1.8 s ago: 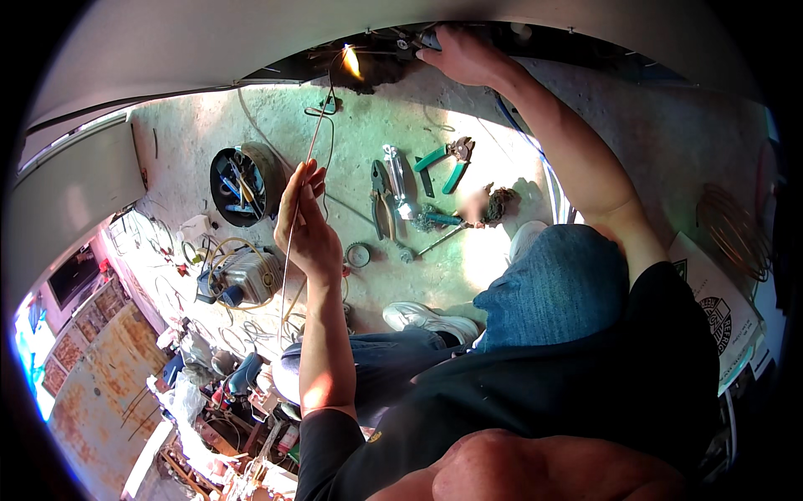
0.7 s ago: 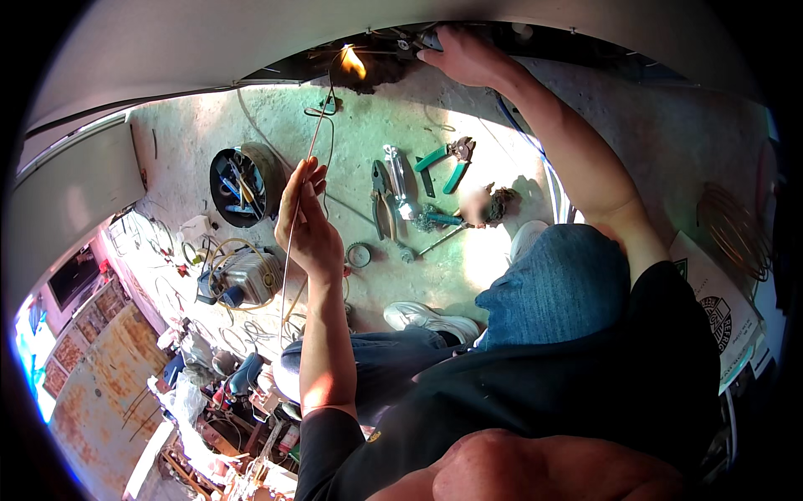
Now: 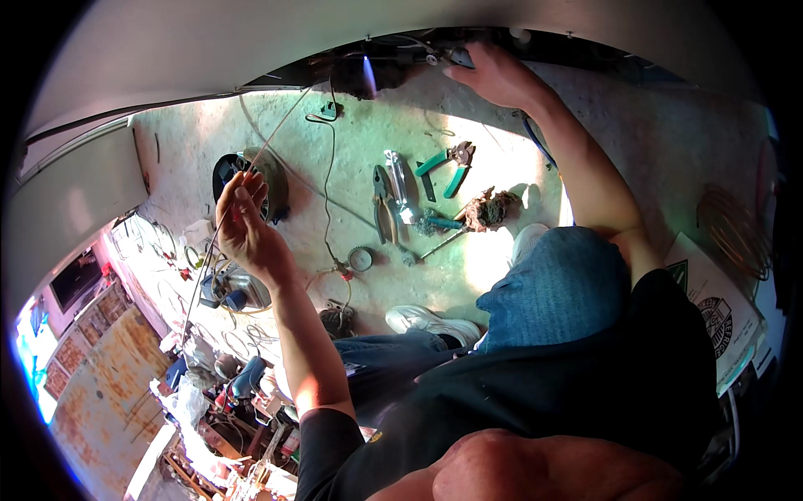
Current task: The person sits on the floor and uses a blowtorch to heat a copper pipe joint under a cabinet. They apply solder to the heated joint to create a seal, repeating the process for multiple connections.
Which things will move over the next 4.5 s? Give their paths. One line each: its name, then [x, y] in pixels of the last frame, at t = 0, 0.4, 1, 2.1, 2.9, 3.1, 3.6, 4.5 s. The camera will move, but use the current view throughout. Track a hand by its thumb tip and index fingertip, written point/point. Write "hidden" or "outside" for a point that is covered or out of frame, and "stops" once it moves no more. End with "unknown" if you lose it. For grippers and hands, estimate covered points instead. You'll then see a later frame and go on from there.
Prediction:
gas brazing torch: [447, 55] [450, 57] [443, 52] [421, 45] [429, 44] [439, 46] [424, 43] [422, 44]
thin brazing rod: [243, 179] [238, 175] [208, 135] [215, 113] [298, 205] [329, 209] [342, 190] [345, 175]
left hand: [236, 192]/[240, 175] [224, 179]/[236, 161] [187, 148]/[204, 129] [206, 109]/[224, 97] [281, 229]/[286, 209] [315, 228]/[322, 216] [335, 205]/[338, 192] [340, 190]/[340, 178]
right hand: [452, 71]/[456, 59] [451, 72]/[454, 54] [446, 66]/[455, 56] [421, 60]/[438, 45] [431, 56]/[448, 40] [442, 59]/[455, 40] [427, 57]/[447, 41] [425, 57]/[444, 41]

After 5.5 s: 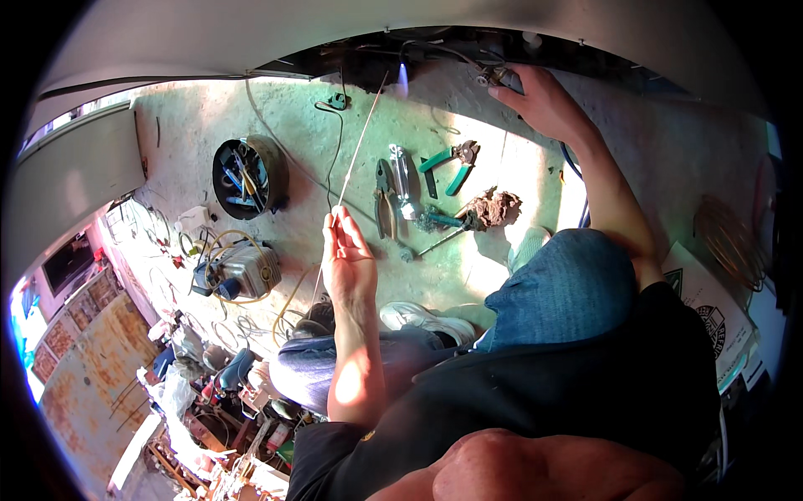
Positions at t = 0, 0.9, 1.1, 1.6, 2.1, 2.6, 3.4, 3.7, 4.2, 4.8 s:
gas brazing torch: [493, 75] [435, 44] [435, 43] [433, 44] [489, 74] [510, 82] [620, 163] [629, 201] [635, 176] [631, 191]
thin brazing rod: [340, 205] [293, 156] [294, 151] [295, 151] [294, 170] [336, 236] [473, 255] [493, 270] [466, 234] [455, 212]
left hand: [322, 229]/[328, 215] [282, 166]/[289, 148] [283, 162]/[290, 142] [285, 162]/[292, 142] [281, 189]/[284, 166] [323, 252]/[330, 232] [493, 244]/[508, 238] [497, 261]/[515, 255] [465, 239]/[481, 221] [464, 238]/[473, 231]
right hand: [495, 89]/[498, 78] [438, 57]/[448, 43] [437, 55]/[446, 42] [436, 56]/[444, 41] [488, 92]/[497, 72] [511, 105]/[525, 83] [608, 175]/[626, 159] [614, 211]/[628, 201] [621, 188]/[635, 185] [634, 175]/[632, 201]

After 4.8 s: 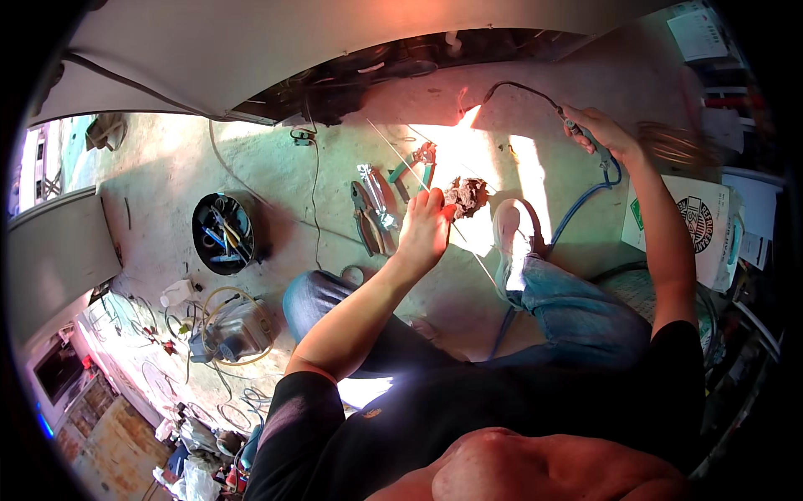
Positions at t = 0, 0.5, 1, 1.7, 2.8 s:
gas brazing torch: [568, 123] [549, 121] [543, 115] stops
thin brazing rod: [433, 200] [429, 207] [429, 217] [442, 217] [481, 157]
left hand: [448, 219]/[454, 212] [440, 217]/[446, 213] [435, 221]/[441, 214] [451, 221]/[452, 195] [439, 255]/[439, 236]
right hand: [565, 109]/[574, 134] [547, 127]/[560, 136] [551, 131]/[546, 107] [448, 261]/[451, 265] [462, 156]/[453, 169]

